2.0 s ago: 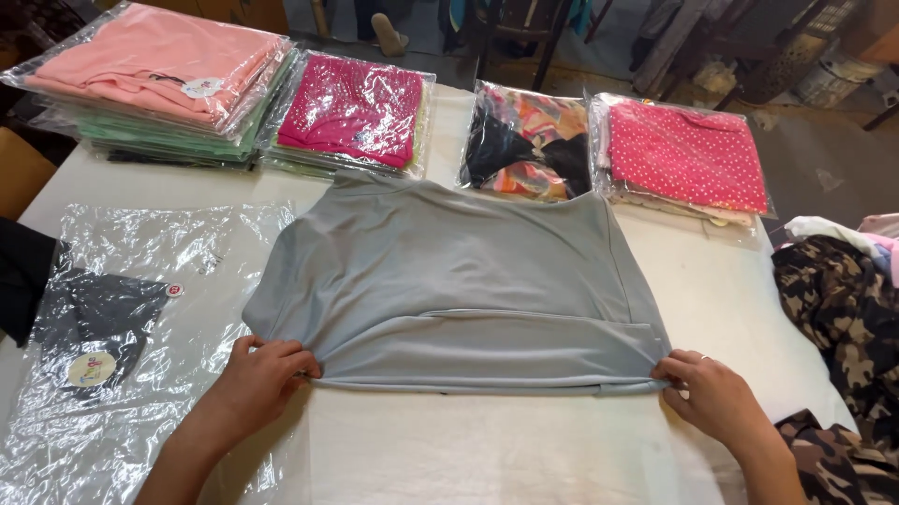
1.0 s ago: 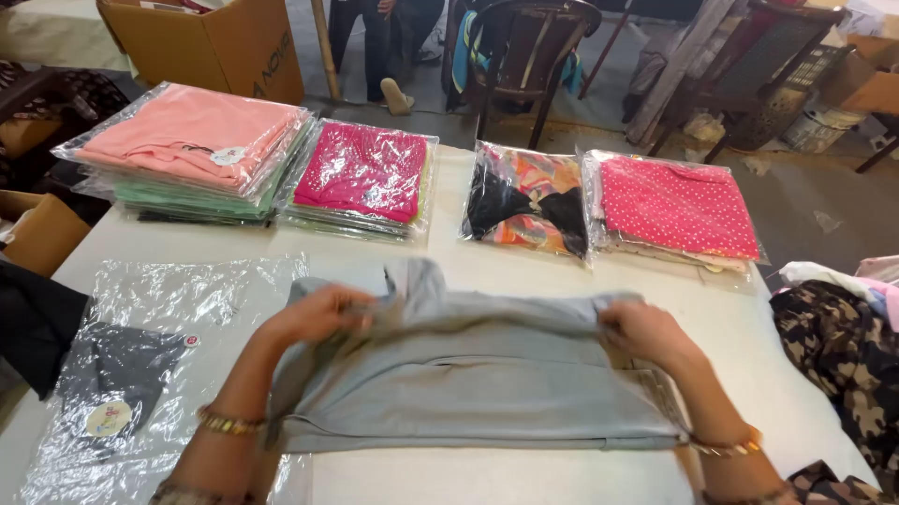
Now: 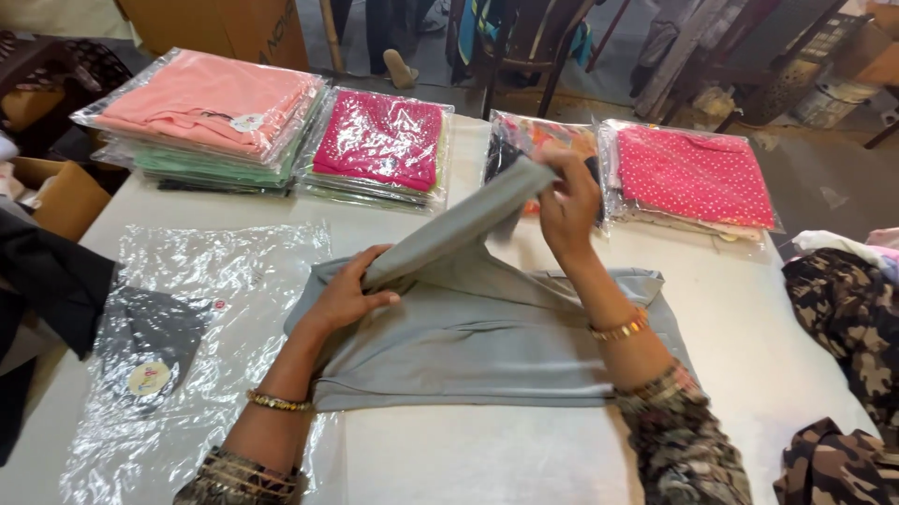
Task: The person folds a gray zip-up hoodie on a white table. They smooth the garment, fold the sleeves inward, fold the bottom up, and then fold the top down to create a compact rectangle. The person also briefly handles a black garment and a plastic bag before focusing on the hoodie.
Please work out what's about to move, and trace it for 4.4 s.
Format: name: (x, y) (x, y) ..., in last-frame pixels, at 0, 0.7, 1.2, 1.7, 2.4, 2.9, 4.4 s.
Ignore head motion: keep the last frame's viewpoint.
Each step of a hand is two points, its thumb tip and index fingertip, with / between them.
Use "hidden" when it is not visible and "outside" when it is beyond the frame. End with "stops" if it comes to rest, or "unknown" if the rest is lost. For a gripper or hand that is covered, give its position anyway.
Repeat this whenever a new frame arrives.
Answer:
gray zip-up hoodie: (485, 330) (492, 344) (492, 319) (501, 319) (495, 311) (493, 292) (494, 295)
left hand: (396, 295)/(393, 250) (342, 286)/(359, 258) (319, 238)/(335, 225) (350, 242)/(364, 230) (412, 214)/(410, 216) (466, 273)/(475, 245) (323, 329)/(311, 285)
right hand: (536, 175)/(536, 162) (662, 287)/(633, 263) (670, 243)/(667, 244) (644, 272)/(652, 241) (583, 278)/(577, 273) (526, 302)/(525, 260) (685, 389)/(669, 367)

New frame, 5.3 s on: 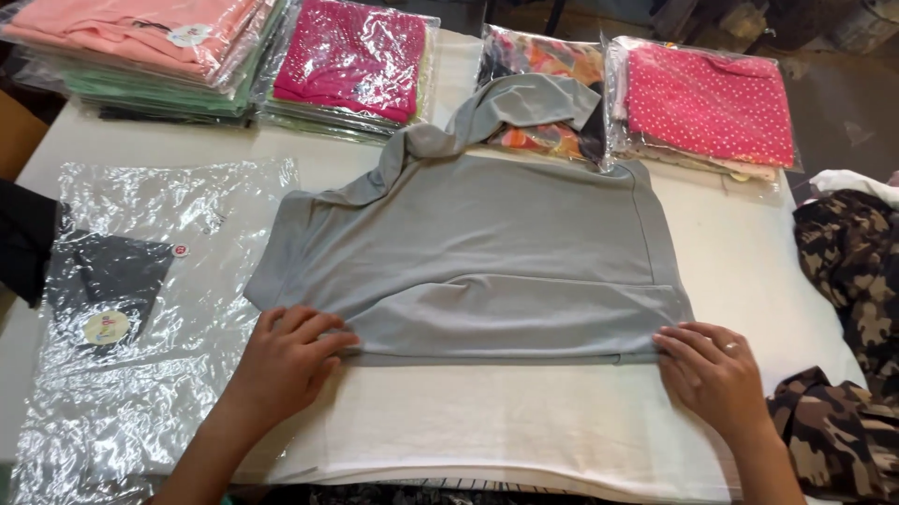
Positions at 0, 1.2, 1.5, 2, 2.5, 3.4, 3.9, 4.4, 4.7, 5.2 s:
gray zip-up hoodie: (471, 260) (466, 266) (468, 264) (474, 262) (480, 263) (479, 279) (476, 287) (458, 283) stops
left hand: (331, 361)/(345, 340) (459, 358)/(480, 315) (458, 357)/(479, 308) (409, 236)/(411, 197) (369, 170)/(346, 151) (333, 194)/(328, 188) (329, 242)/(323, 232) (337, 240)/(334, 214) (337, 239)/(334, 216) (331, 240)/(319, 221)
right hand: (668, 361)/(660, 337) (580, 363)/(580, 312) (661, 343)/(680, 295) (586, 244)/(592, 210) (630, 183)/(608, 166) (664, 213)/(668, 211) (670, 258)/(663, 253) (547, 118)/(537, 100) (521, 135)/(500, 84) (632, 203)/(626, 196)

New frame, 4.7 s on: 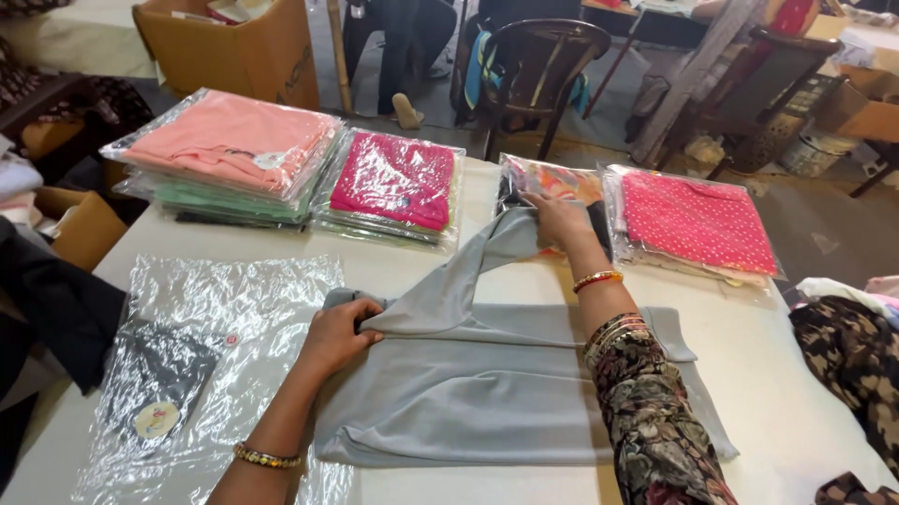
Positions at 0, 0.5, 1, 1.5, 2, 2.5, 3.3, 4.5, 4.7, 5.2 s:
gray zip-up hoodie: (492, 376) (502, 377) (516, 384) (514, 378) (519, 375) (524, 370) (508, 367) (532, 369) (533, 367) (526, 368)
left hand: (381, 335)/(378, 313) (374, 336)/(364, 317) (356, 288)/(360, 275) (338, 295)/(349, 287) (362, 314)/(388, 288) (360, 318)/(381, 301) (400, 298)/(396, 268) (324, 259)/(331, 251) (336, 263)/(345, 258) (383, 280)/(362, 243)
right hand: (545, 242)/(525, 200) (659, 307)/(654, 300) (677, 315)/(669, 300) (662, 321)/(667, 316) (691, 357)/(681, 331) (691, 361)/(687, 356) (657, 334)/(667, 300) (699, 368)/(696, 357) (688, 365)/(687, 356) (677, 321)/(680, 312)

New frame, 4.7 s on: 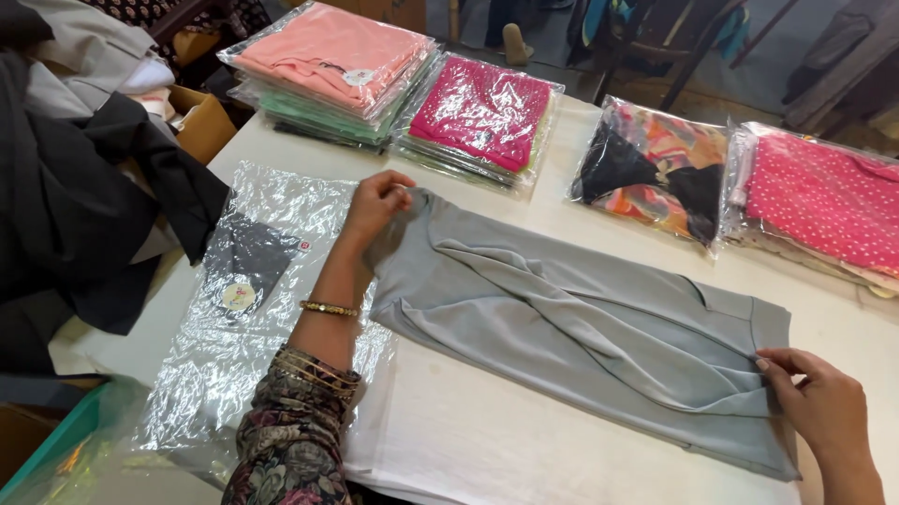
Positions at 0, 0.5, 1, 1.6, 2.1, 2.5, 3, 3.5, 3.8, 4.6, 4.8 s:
gray zip-up hoodie: (576, 325) (570, 327) (561, 322) (571, 322) (572, 324) (568, 321) (562, 317) (564, 318) (564, 315) (544, 312) (546, 308)
left hand: (397, 188)/(407, 183) (442, 213)/(428, 173) (438, 208)/(438, 181) (441, 205)/(444, 183) (459, 203)/(468, 193) (472, 230)/(476, 201) (464, 315)/(462, 296) (482, 306)/(481, 287) (461, 312)/(466, 284) (469, 281)/(498, 266) (472, 258)/(479, 252)
right hand: (761, 362)/(763, 353) (763, 313)/(771, 304) (760, 313)/(775, 295) (759, 303)/(768, 286) (761, 296)/(768, 282) (705, 309)/(719, 273) (722, 407)/(730, 371) (724, 405)/(737, 380) (725, 407)/(736, 380) (716, 392)/(726, 376) (732, 411)/(738, 401)

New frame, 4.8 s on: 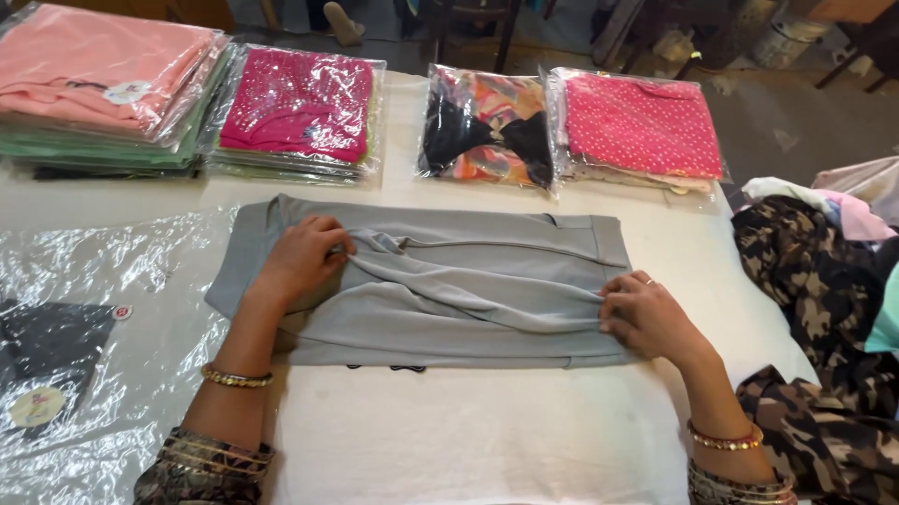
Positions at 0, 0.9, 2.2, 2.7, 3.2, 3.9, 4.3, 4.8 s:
gray zip-up hoodie: (428, 288) (442, 292) (447, 289) (431, 296) (452, 291) (447, 291) (437, 286) (428, 286)
left hand: (341, 259)/(346, 251) (328, 223)/(328, 218) (326, 214)/(325, 196) (315, 216)/(326, 194) (318, 210)/(312, 186) (381, 245)/(388, 214) (388, 275)/(388, 261) (392, 319)/(397, 282)
right hand: (604, 327)/(606, 317) (632, 236)/(634, 224) (620, 225)/(629, 212) (618, 224)/(623, 205) (576, 256)/(585, 218) (560, 263)/(566, 220) (596, 282)/(597, 265) (607, 321)/(618, 304)

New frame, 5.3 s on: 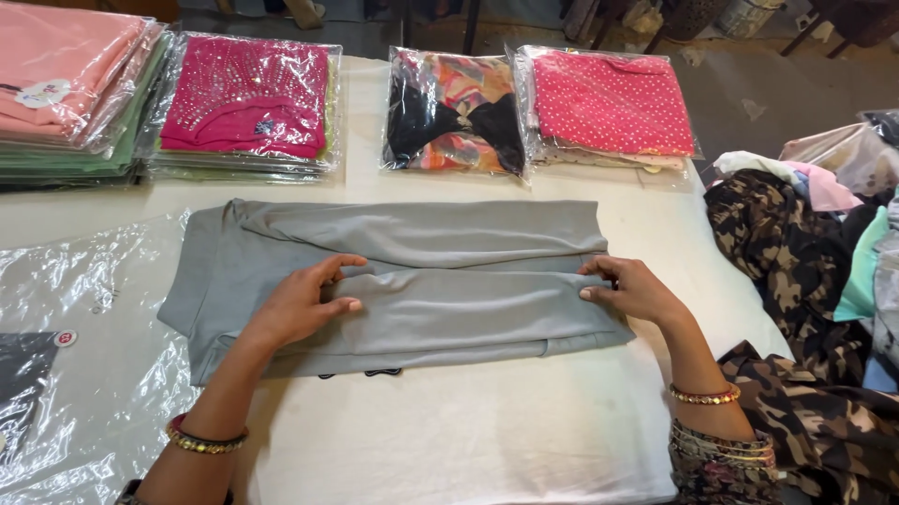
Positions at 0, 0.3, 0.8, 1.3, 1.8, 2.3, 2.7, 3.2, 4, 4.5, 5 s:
gray zip-up hoodie: (400, 288) (402, 286) (399, 283) (390, 286) (395, 276) (417, 274) (416, 282) (382, 290) (362, 290) (360, 284) (357, 281)
left hand: (356, 304)/(361, 264) (354, 300)/(367, 260) (336, 292)/(375, 274) (408, 323)/(421, 281) (356, 348)/(363, 296) (230, 348)/(221, 306) (370, 320)/(373, 291) (600, 396)/(619, 352) (526, 328)/(549, 280) (485, 328)/(492, 303) (484, 210)/(489, 199)
right hand: (584, 294)/(586, 277) (584, 288)/(587, 271) (584, 281)/(590, 270) (533, 303)/(531, 254) (547, 305)/(546, 258) (545, 319)/(537, 272) (590, 263)/(604, 219) (587, 218)/(593, 191) (524, 206)/(523, 180) (489, 210)/(492, 189) (508, 345)/(500, 318)

